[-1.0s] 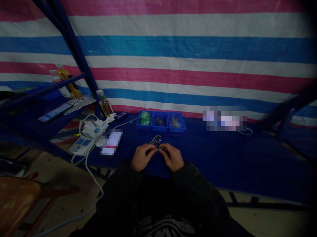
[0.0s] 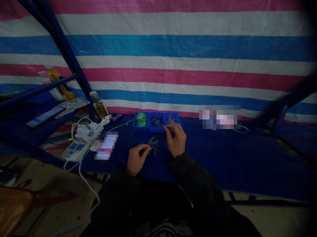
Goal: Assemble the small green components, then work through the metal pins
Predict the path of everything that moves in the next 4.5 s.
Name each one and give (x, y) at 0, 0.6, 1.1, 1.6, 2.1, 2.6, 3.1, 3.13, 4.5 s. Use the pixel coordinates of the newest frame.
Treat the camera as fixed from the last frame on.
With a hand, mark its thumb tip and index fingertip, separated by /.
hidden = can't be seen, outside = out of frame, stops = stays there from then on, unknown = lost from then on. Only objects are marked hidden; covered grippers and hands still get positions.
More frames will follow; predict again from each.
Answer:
small metal pin: hidden hidden (161, 145) (155, 152) stops
right hand: (166, 129)/(165, 128) (160, 146)/(160, 147) (163, 145)/(162, 147) (158, 152)/(157, 153) (157, 152)/(156, 155) (158, 151)/(157, 154) stops

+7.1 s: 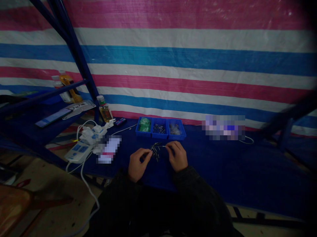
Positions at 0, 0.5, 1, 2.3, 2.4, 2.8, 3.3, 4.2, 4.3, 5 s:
small metal pin: (163, 146) (158, 157) (157, 158) (159, 157) (159, 156) (157, 157) (157, 157) (163, 140) (164, 129) hidden
left hand: (152, 154)/(153, 153) (156, 159)/(157, 161) (156, 159)/(158, 163) (155, 158)/(156, 162) (155, 158)/(156, 162) (156, 158)/(157, 162) (155, 158)/(157, 163) (153, 154)/(153, 159) stops
right hand: (168, 147)/(165, 148) (163, 158)/(159, 159) (160, 159)/(157, 160) (164, 156)/(161, 158) (163, 156)/(160, 157) (161, 157)/(159, 159) (160, 159)/(158, 159) (167, 139)/(166, 141) (167, 132)/(166, 131) (163, 155)/(162, 155)

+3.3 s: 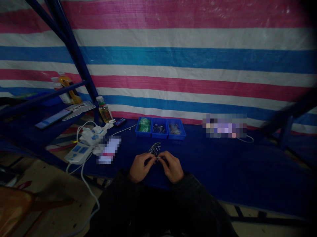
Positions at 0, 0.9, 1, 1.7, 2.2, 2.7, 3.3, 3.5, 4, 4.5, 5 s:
small metal pin: (157, 157) (163, 140) (164, 129) hidden hidden hidden hidden hidden hidden hidden hidden
left hand: (156, 158)/(157, 163) (153, 154)/(153, 159) (153, 155)/(153, 159) (153, 155)/(154, 159) (153, 155)/(154, 160) (153, 155)/(154, 150) (154, 156)/(155, 157) (154, 156)/(155, 158) (155, 157)/(156, 162) stops
right hand: (160, 159)/(158, 159) (167, 139)/(166, 140) (166, 131)/(166, 131) (163, 155)/(162, 154) (160, 156)/(158, 155) (160, 154)/(160, 154) (158, 156)/(156, 157) (159, 157)/(156, 157) (158, 157)/(156, 159) stops

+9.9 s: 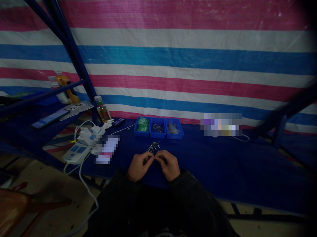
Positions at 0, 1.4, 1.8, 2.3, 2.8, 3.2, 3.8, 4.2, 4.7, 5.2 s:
small metal pin: (155, 157) (155, 155) (156, 155) (156, 154) (157, 155) (163, 128) hidden hidden hidden hidden
left hand: (154, 158)/(154, 160) (153, 156)/(153, 158) (152, 156)/(153, 158) (152, 156)/(152, 158) (150, 154)/(150, 156) (150, 154)/(150, 156) (150, 154)/(151, 156) (151, 153)/(152, 156) (152, 154)/(153, 154) (154, 157)/(155, 157)
right hand: (158, 157)/(155, 159) (159, 155)/(158, 156) (160, 154)/(159, 158) (160, 154)/(159, 157) (159, 154)/(159, 155) (165, 129)/(164, 130) (162, 148)/(158, 149) (160, 151)/(158, 153) (165, 150)/(162, 151) (162, 156)/(159, 157)

